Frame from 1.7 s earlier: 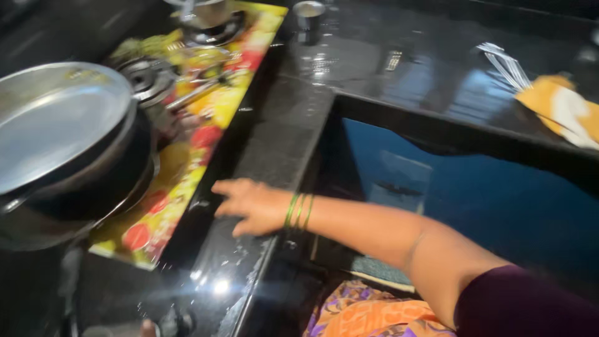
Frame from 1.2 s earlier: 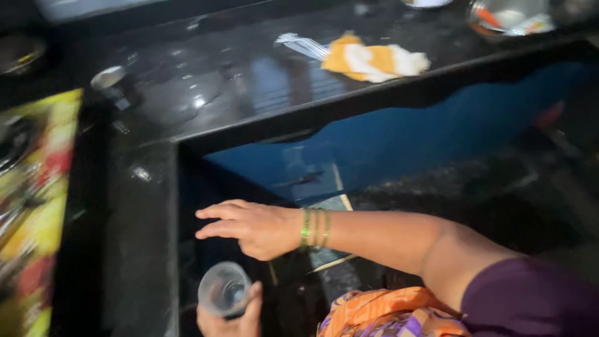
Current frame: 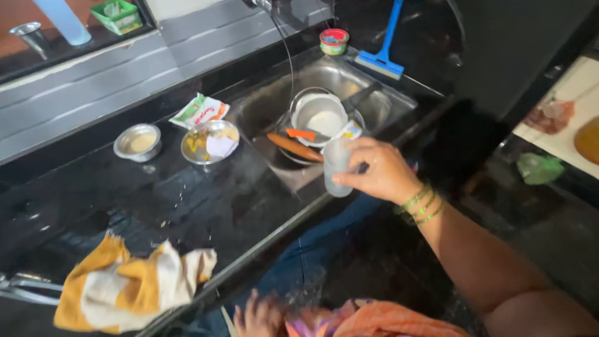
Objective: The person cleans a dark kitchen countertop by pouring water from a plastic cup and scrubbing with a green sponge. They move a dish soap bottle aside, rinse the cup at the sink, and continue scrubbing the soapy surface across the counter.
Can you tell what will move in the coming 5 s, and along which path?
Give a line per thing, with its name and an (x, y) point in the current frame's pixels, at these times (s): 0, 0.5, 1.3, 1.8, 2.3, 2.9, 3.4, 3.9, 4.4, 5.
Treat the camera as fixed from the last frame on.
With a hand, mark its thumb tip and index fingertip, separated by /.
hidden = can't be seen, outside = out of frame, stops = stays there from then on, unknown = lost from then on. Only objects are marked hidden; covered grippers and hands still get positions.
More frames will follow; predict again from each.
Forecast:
translucent plastic cup: (339, 168) (334, 91) (308, 56) (303, 65) (304, 71) (306, 74) (308, 74) (309, 75) stops
chrome tap handle: (266, 5) (266, 5) (266, 5) (266, 20) (266, 20) (266, 20) (267, 18) (268, 16) stops
left hand: (283, 311)/(280, 302) (290, 168)/(287, 154) (276, 26)/outside (270, 25)/(263, 21) (265, 29)/(258, 23) (265, 30)/(253, 18) stops
right hand: (337, 180)/(349, 169) (327, 95)/(336, 68) (302, 60)/(300, 35) (298, 72)/(297, 48) (298, 77)/(298, 54) (301, 81)/(300, 59) (302, 81)/(302, 62) (305, 82)/(302, 62) stops

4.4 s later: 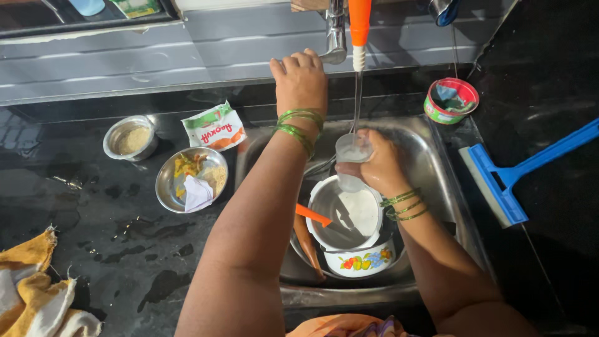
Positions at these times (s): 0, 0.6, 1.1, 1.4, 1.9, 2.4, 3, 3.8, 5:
translucent plastic cup: (353, 161) (352, 162) (356, 162) (358, 160) (359, 165) (314, 193) (297, 209) stops
chrome tap handle: (327, 57) (326, 58) (326, 59) (337, 23) (336, 33) stops
left hand: (312, 72)/(304, 49) (311, 72)/(304, 49) (311, 68)/(313, 60) (330, 33)/(338, 23) (329, 176)/(333, 152) (337, 212)/(316, 180) (324, 226)/(303, 197) stops
right hand: (338, 169)/(357, 134) (338, 169)/(358, 136) (342, 169)/(362, 134) (344, 169)/(365, 133) (347, 173)/(362, 138) (362, 145)/(364, 126) (438, 121)/(436, 112) (453, 99)/(453, 97) (425, 92)/(436, 104)

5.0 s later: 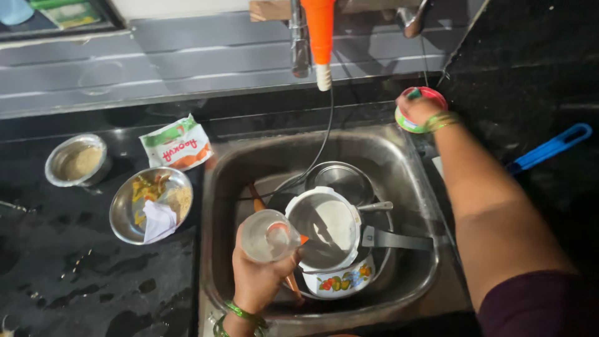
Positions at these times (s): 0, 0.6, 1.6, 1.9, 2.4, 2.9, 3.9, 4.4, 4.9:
translucent plastic cup: (267, 239) (257, 237) outside outside hidden hidden hidden hidden hidden
green scrub sponge: (414, 96) (413, 100) (311, 189) (237, 251) outside outside hidden hidden hidden
left hand: (299, 251)/(273, 223) (291, 248)/(262, 219) outside outside unknown
right hand: (398, 98)/(409, 109) (418, 92)/(420, 94) (342, 169)/(319, 163) (268, 229)/(246, 225) outside outside unknown

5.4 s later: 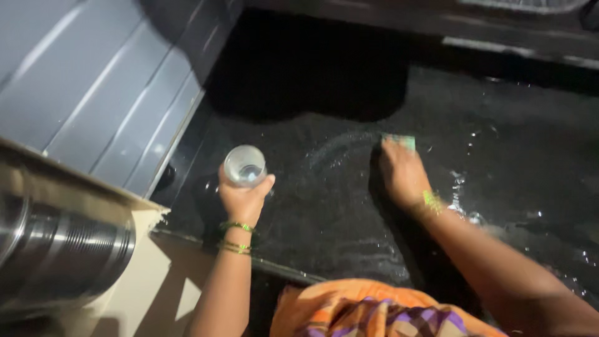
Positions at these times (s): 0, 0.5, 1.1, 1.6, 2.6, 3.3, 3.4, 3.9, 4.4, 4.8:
translucent plastic cup: (245, 168) (234, 156) (196, 138) (173, 138) (179, 146) (172, 145) (171, 148) (171, 149) (179, 148) (177, 148)
green scrub sponge: (400, 145) (375, 152) (238, 183) (216, 209) (316, 223) (229, 220) (213, 215) (249, 220) (277, 220) (222, 199)
left hand: (273, 175)/(244, 159) (259, 167)/(233, 150) (216, 164)/(196, 132) (197, 163)/(175, 130) (200, 169)/(181, 139) (195, 169)/(172, 136) (195, 170)/(172, 138) (194, 174)/(176, 142) (202, 172)/(183, 138) (202, 170)/(179, 139)
right hand: (381, 158)/(380, 136) (372, 172)/(362, 158) (244, 199)/(244, 194) (223, 242)/(195, 227) (320, 255)/(302, 232) (210, 266)/(207, 239) (185, 264)/(188, 237) (222, 269)/(232, 234) (261, 266)/(265, 231) (188, 242)/(188, 216)

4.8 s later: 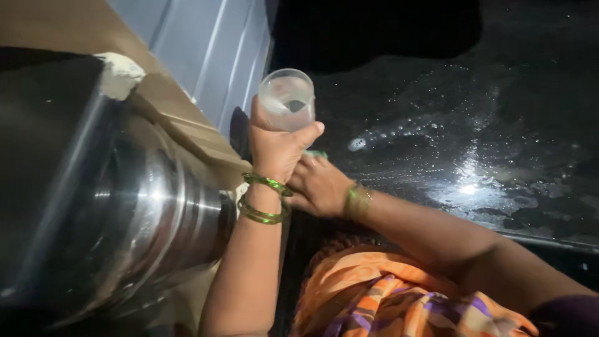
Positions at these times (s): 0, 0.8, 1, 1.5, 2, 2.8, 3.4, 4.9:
translucent plastic cup: (286, 101) (281, 97) (275, 93) (265, 96) (275, 99) (317, 96) (317, 102) (304, 132)
green scrub sponge: (315, 156) (308, 160) (307, 155) (304, 143) (300, 164) (330, 165) (335, 155) (321, 97)
left hand: (318, 123)/(286, 91) (312, 117)/(278, 85) (308, 114)/(275, 84) (299, 116)/(270, 85) (308, 120)/(276, 89) (350, 122)/(325, 86) (348, 123)/(323, 91) (332, 142)/(304, 121)
right hand: (288, 204)/(281, 178) (317, 187)/(291, 179) (288, 167)/(269, 155) (297, 178)/(278, 166) (258, 192)/(251, 167) (303, 220)/(312, 177) (302, 204)/(301, 171) (323, 137)/(313, 111)

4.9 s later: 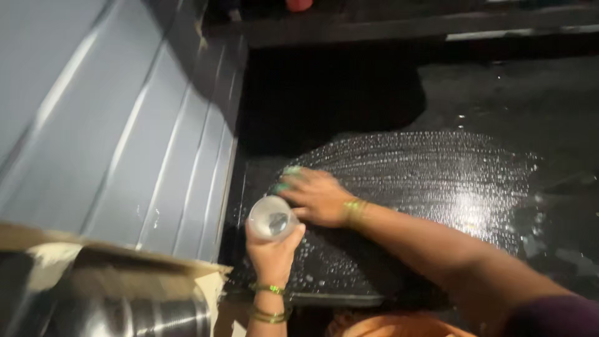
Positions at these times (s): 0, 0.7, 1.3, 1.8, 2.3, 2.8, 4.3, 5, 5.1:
translucent plastic cup: (273, 219) (290, 193) (293, 199) (295, 200) (291, 208) (259, 205) (268, 217) (277, 212) (282, 211)
green scrub sponge: (290, 178) (475, 128) (270, 126) (262, 80) (265, 80) (259, 154) (381, 230) (352, 189) (462, 179)
left hand: (302, 225)/(273, 207) (315, 199)/(284, 184) (317, 202)/(286, 188) (319, 204)/(285, 187) (313, 208)/(284, 192) (290, 209)/(256, 196) (299, 227)/(265, 207) (307, 221)/(275, 202) (310, 221)/(278, 202)
right hand: (296, 216)/(284, 191) (439, 140)/(458, 118) (269, 148)/(271, 136) (257, 103)/(255, 90) (260, 106)/(259, 93) (257, 189)/(253, 158) (368, 279)/(374, 231) (342, 236)/(347, 201) (422, 207)/(440, 182)

